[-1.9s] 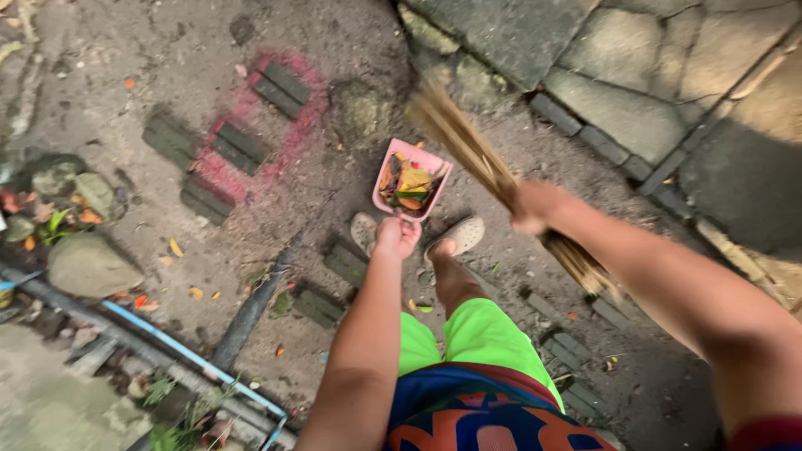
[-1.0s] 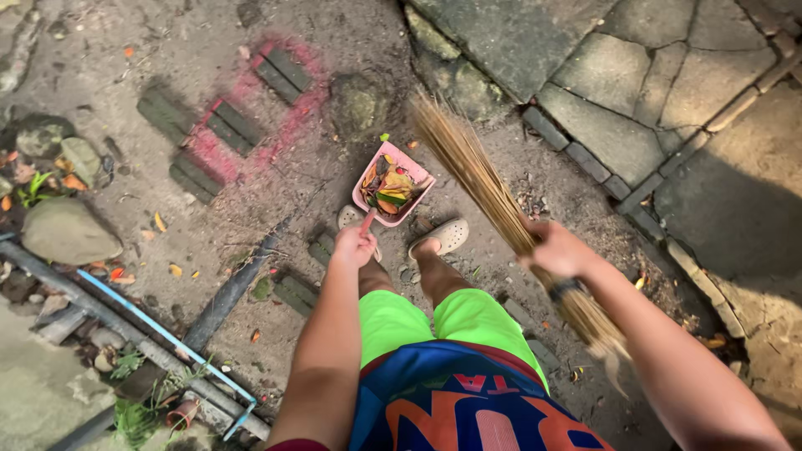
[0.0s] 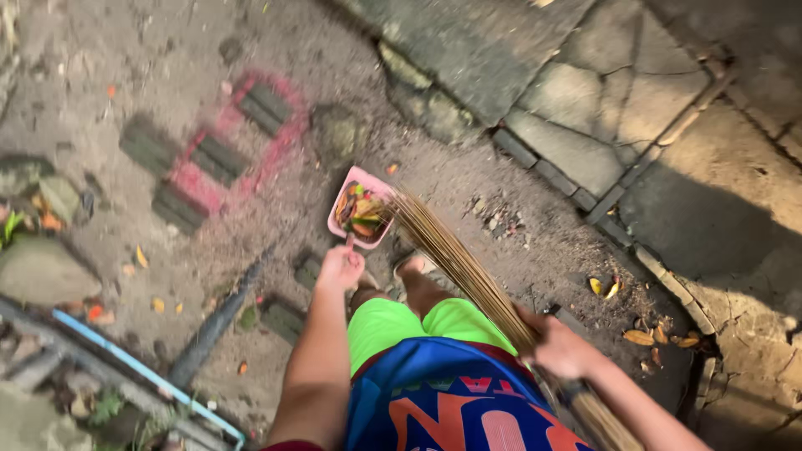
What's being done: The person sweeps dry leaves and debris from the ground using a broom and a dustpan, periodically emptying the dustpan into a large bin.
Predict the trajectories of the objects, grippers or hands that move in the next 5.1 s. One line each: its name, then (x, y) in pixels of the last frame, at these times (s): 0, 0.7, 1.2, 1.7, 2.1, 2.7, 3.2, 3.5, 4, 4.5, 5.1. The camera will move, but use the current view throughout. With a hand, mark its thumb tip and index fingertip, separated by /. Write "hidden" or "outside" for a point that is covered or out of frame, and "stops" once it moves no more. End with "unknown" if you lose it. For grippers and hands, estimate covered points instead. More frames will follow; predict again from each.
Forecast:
pink long-handled dustpan: (362, 209) outside outside outside outside outside outside outside outside outside outside
stick broom: (511, 319) (688, 90) outside outside outside outside outside outside outside outside outside
pile of orange and green leaves: (362, 212) outside outside outside outside stops
left hand: (349, 244)/(350, 234) (449, 61)/(440, 70) outside outside outside outside outside outside outside outside outside
right hand: (524, 362)/(524, 306) (645, 206)/(654, 146) outside outside outside outside outside outside outside outside outside

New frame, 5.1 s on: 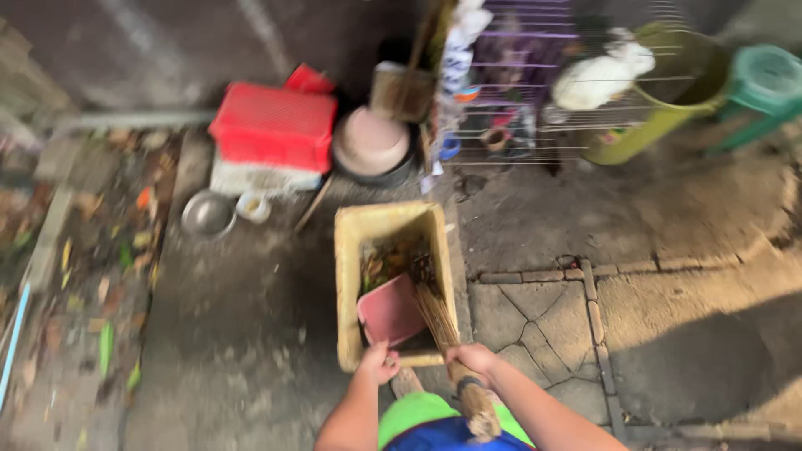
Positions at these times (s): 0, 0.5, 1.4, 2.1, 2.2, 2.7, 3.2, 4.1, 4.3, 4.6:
pink long-handled dustpan: (391, 312) (467, 305) (538, 325) (681, 292) (655, 301) (601, 308) (618, 300) outside outside (767, 426)
stick broom: (451, 353) (626, 422) (645, 430) (759, 368) (734, 357) (679, 390) (714, 412) outside outside (744, 397)
left hand: (393, 332)/(395, 338) (411, 356)/(404, 354) (436, 383)/(429, 379) (576, 353)/(572, 355) (568, 351)/(565, 353) (560, 326)/(560, 324) (559, 342)/(557, 346) (659, 385)/(658, 388) (596, 388)/(600, 390) (530, 377)/(535, 385)
right hand: (445, 355)/(445, 356) (631, 442)/(602, 425) outside/(611, 409) (760, 392)/(730, 361) (741, 381)/(713, 349) (697, 410)/(671, 383) outside/(712, 400) outside outside/(778, 378) (779, 421)/(705, 370)

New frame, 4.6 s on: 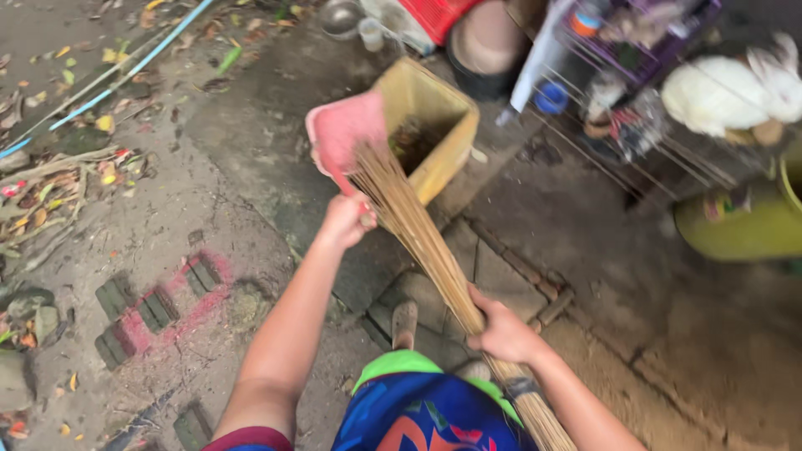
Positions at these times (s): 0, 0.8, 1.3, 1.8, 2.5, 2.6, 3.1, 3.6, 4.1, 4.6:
pink long-handled dustpan: (346, 135) (326, 82) (390, 125) (370, 148) (328, 108) (326, 115) (342, 125) (384, 164) (374, 158) (300, 241)
stick broom: (461, 298) (457, 277) (443, 274) (449, 249) (532, 268) (536, 276) (519, 281) (546, 303) (554, 364) (549, 370)
left hand: (367, 198)/(364, 203) (368, 221)/(344, 193) (395, 241)/(379, 212) (383, 225)/(371, 207) (372, 239)/(346, 218) (375, 246)/(347, 226) (371, 261)/(344, 230) (406, 247)/(389, 222) (393, 262)/(374, 236) (348, 335)/(315, 308)
right hand: (470, 342)/(468, 281) (453, 299)/(452, 272) (439, 298)/(441, 277) (485, 340)/(478, 296) (555, 299)/(530, 270) (550, 300)/(524, 272) (521, 295)/(502, 279) (584, 338)/(549, 301) (665, 431)/(614, 365) (602, 409)/(552, 358)

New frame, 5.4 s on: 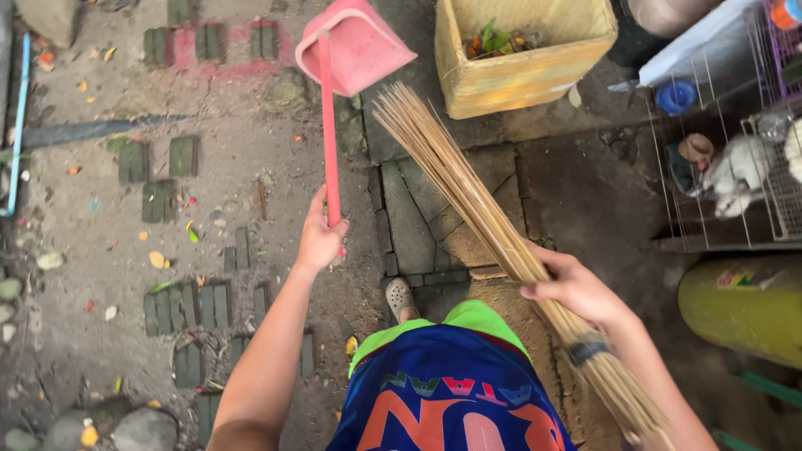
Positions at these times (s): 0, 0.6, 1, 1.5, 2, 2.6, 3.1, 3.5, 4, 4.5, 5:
pink long-handled dustpan: (348, 53) (334, 247) (328, 357) (339, 425) outside outside outside outside outside outside outside
stick broom: (520, 261) (468, 277) (420, 289) (391, 335) (409, 370) outside outside outside outside outside outside
pile of brown and yellow leaves: hidden hidden (356, 443) (356, 443) (356, 443) (356, 443) (356, 443) (356, 443) outside outside outside
left hand: (345, 225)/(322, 187) (373, 321)/(352, 307) (348, 386)/(348, 390) outside outside outside outside outside outside outside outside
right hand: (526, 293)/(514, 245) (474, 297)/(463, 280) (425, 296)/(419, 290) (419, 334)/(422, 331) (437, 369)/(435, 363) outside outside outside outside outside outside

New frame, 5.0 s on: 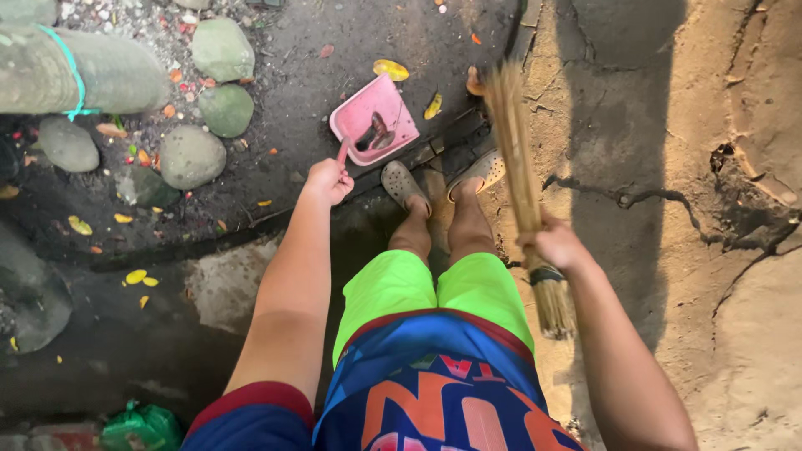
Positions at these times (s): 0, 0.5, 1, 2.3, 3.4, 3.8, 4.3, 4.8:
pink long-handled dustpan: (373, 121) (376, 128) (374, 129) (367, 130) (411, 82) (443, 41) (446, 18) (439, 20)
stick broom: (528, 203) (525, 226) (524, 240) (475, 254) (564, 172) outside outside outside
pile of brown and yellow leaves: (375, 133) (381, 132) (379, 133) (366, 133) (402, 97) (419, 76) (425, 63) (422, 65)
left hand: (343, 166)/(344, 161) (350, 176)/(349, 174) (347, 180)/(349, 180) (340, 168)/(346, 159) (412, 131)/(411, 122) (412, 110)/(413, 102) (435, 85)/(436, 73) (444, 90)/(429, 71)
right hand: (522, 242)/(524, 210) (519, 257)/(517, 233) (525, 276)/(526, 239) (490, 294)/(495, 240) (576, 198)/(565, 153) outside (738, 10)/outside (732, 10)/outside

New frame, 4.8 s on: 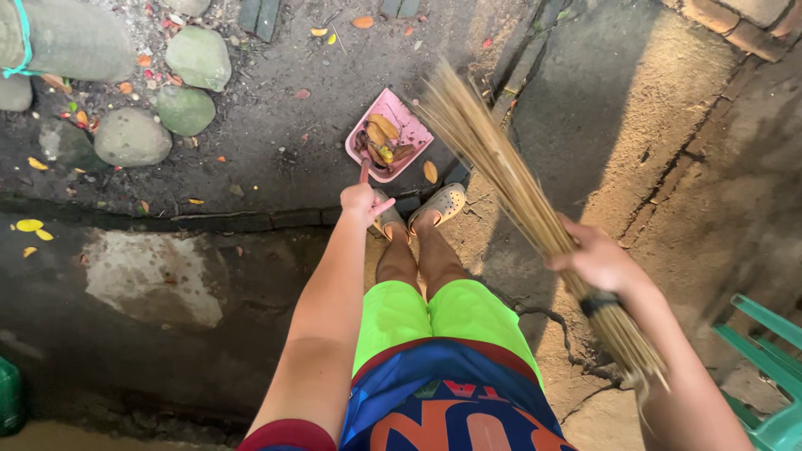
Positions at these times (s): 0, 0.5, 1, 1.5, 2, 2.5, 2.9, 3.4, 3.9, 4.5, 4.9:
pink long-handled dustpan: (387, 137) (377, 154) (382, 156) (383, 170) (366, 179) (348, 178) (333, 175) (300, 124) (280, 84) (256, 126) (228, 176)
stick broom: (543, 228) (486, 260) (513, 247) (468, 313) (469, 315) (449, 335) (405, 323) (411, 141) (415, 79) (350, 83) (354, 211)
pile of brown and yellow leaves: (382, 142) (372, 156) (378, 156) (378, 167) (363, 176) (347, 177) (327, 175) (295, 130) (277, 93) (255, 133) (224, 179)
left hand: (371, 194)/(368, 171) (356, 203)/(359, 198) (341, 212)/(347, 202) (374, 215)/(371, 213) (346, 219)/(344, 213) (345, 216)/(341, 212) (319, 216)/(322, 211) (270, 187)/(279, 182) (256, 130)/(267, 132) (245, 199)/(255, 198) (239, 202)/(245, 197)
right hand: (547, 266)/(547, 216) (489, 290)/(489, 264) (507, 286)/(521, 240) (467, 339)/(464, 316) (466, 343)/(469, 314) (443, 368)/(451, 334) (409, 361)/(413, 327) (417, 184)/(423, 133) (434, 118)/(413, 54) (370, 117)/(350, 69) (369, 241)/(350, 193)

